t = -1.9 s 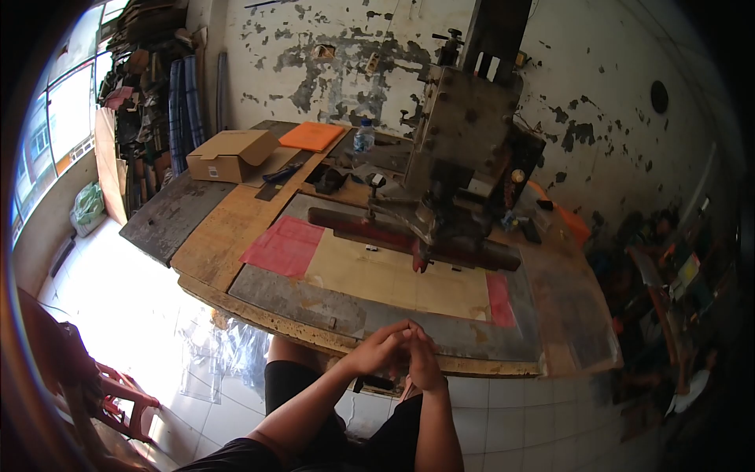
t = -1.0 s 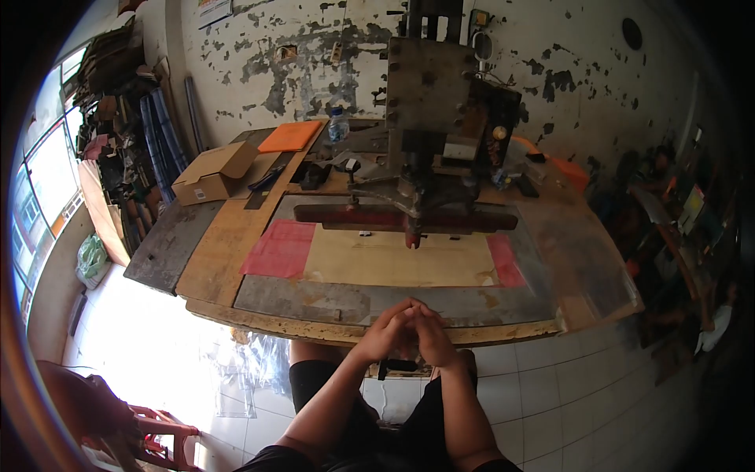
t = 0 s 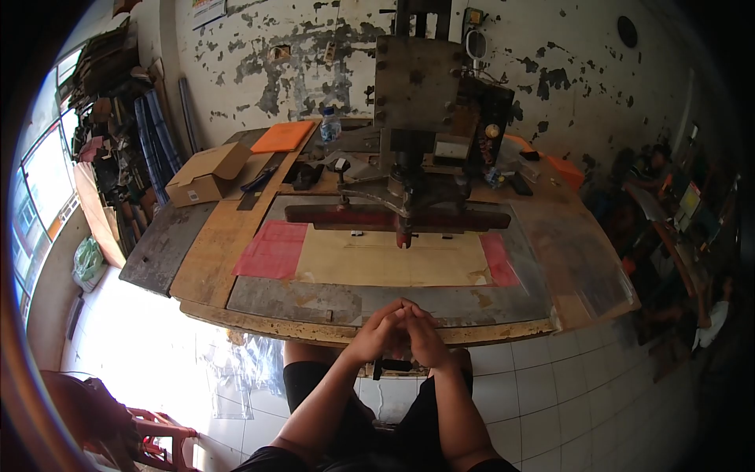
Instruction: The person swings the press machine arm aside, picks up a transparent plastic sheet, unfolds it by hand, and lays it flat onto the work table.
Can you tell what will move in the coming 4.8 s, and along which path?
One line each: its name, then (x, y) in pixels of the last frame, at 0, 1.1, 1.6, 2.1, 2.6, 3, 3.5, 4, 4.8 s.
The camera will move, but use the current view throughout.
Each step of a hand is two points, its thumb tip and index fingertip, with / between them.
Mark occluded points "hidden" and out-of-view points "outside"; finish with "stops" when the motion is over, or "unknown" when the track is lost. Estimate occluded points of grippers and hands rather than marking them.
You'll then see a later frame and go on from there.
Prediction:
left hand: (400, 308)/(417, 313) (399, 314)/(410, 310) outside unknown
right hand: (400, 327)/(397, 305) (401, 324)/(394, 311) (392, 318)/(391, 344) stops

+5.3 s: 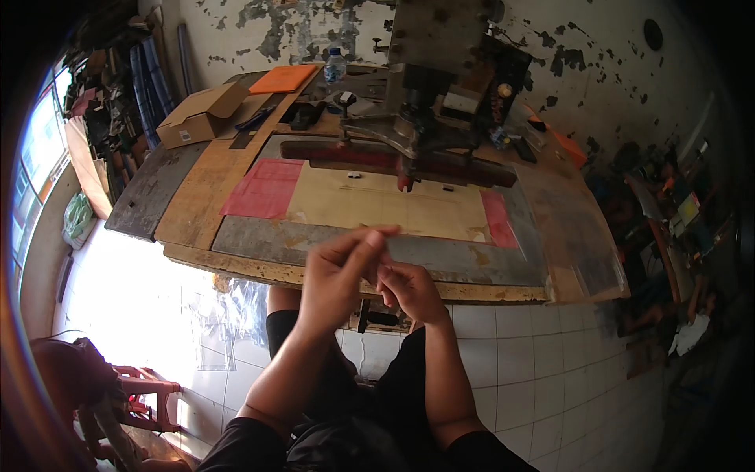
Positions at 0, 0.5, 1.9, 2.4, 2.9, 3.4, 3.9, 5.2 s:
transparent plastic sheet: (572, 242) (572, 242) (572, 242) (572, 242) (579, 235) (581, 240) (654, 234) (540, 293)
left hand: (371, 233)/(388, 228) (260, 212)/(256, 215) (264, 215)/(259, 218) (263, 216)/(259, 218) (263, 216)/(258, 219) (264, 216)/(259, 219) (264, 217)/(259, 220) (397, 323)/(394, 314)
right hand: (382, 269)/(381, 290) (379, 271)/(379, 292) (579, 266)/(589, 271) (578, 257)/(590, 267) (574, 254)/(580, 257) (579, 256)/(582, 257) (697, 216)/(692, 213) (682, 247)/(686, 204)

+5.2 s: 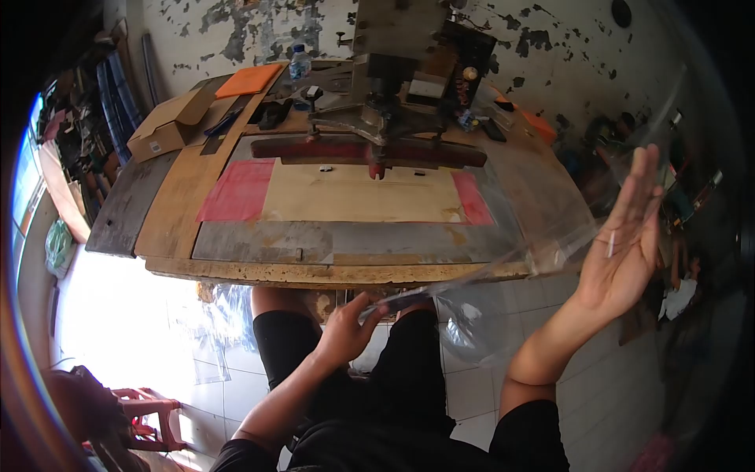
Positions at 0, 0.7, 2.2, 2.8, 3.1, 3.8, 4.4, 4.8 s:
transparent plastic sheet: (519, 260) (385, 272) (395, 253) (364, 283) (365, 254) (379, 250) stops
left hand: (382, 309)/(378, 301) (347, 268)/(330, 274) (331, 236)/(319, 212) (418, 310)/(401, 291) (224, 235)/(229, 235) (335, 236)/(334, 202) (339, 243)/(336, 226) (338, 247)/(332, 240)
right hand: (659, 208)/(658, 167) (471, 247)/(512, 198) (486, 244)/(479, 229) (448, 286)/(444, 251) (507, 236)/(507, 214) (478, 226)/(478, 227) (485, 225)/(485, 226) (485, 226)/(486, 226)

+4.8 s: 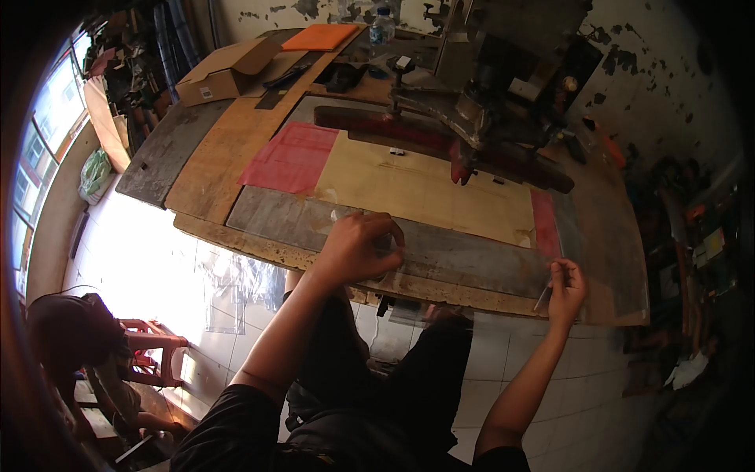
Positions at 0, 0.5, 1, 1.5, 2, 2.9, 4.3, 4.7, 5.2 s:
transparent plastic sheet: (436, 269) (429, 266) (440, 270) (492, 344) (515, 381) (449, 352) (448, 359) (453, 359) (455, 358)
left hand: (398, 253)/(393, 243) (393, 244)/(391, 235) (396, 252)/(391, 243) (368, 361)/(347, 352) (422, 396)/(418, 440) (367, 310)/(362, 304) (373, 320)/(372, 319) (378, 333)/(378, 327) (380, 321)/(368, 313)
right hand: (555, 262)/(555, 262) (553, 264)/(552, 264) (554, 264)/(553, 263) (615, 305)/(619, 300) (650, 329)/(658, 330) (567, 354)/(572, 357) (567, 353)/(570, 353) (566, 354)/(571, 355) (568, 359)/(572, 360)

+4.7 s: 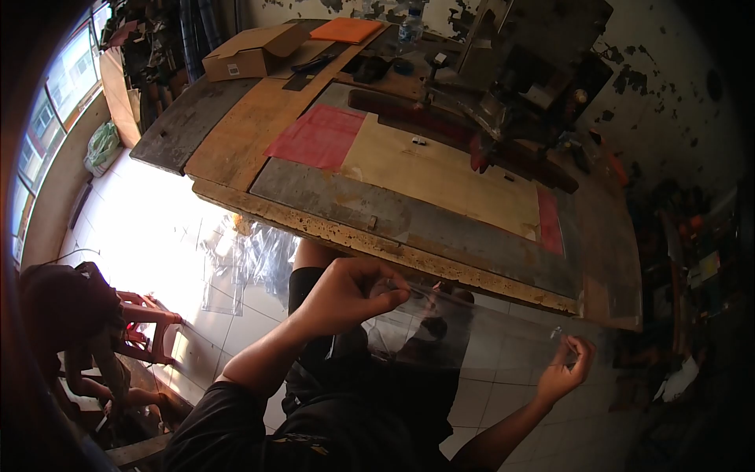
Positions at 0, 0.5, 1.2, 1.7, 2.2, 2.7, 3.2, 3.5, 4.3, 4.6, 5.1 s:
left hand: (403, 294)/(401, 291) (401, 287)/(390, 280) (405, 293)/(415, 288) (415, 322)/(431, 312) (407, 317)/(427, 299) (410, 313)/(422, 296) (404, 314)/(394, 308) (408, 317)/(401, 309) (420, 317)/(410, 313) (399, 277)/(408, 295) (389, 264)/(411, 272)
right hand: (567, 339)/(571, 338) (568, 343)/(572, 343) (572, 343)/(576, 342) (572, 342)/(575, 341) (560, 341)/(563, 338) (557, 344)/(559, 338) (554, 344)/(556, 337) (556, 344)/(557, 336) (539, 343)/(537, 338) (570, 331)/(586, 323) (560, 331)/(561, 326)

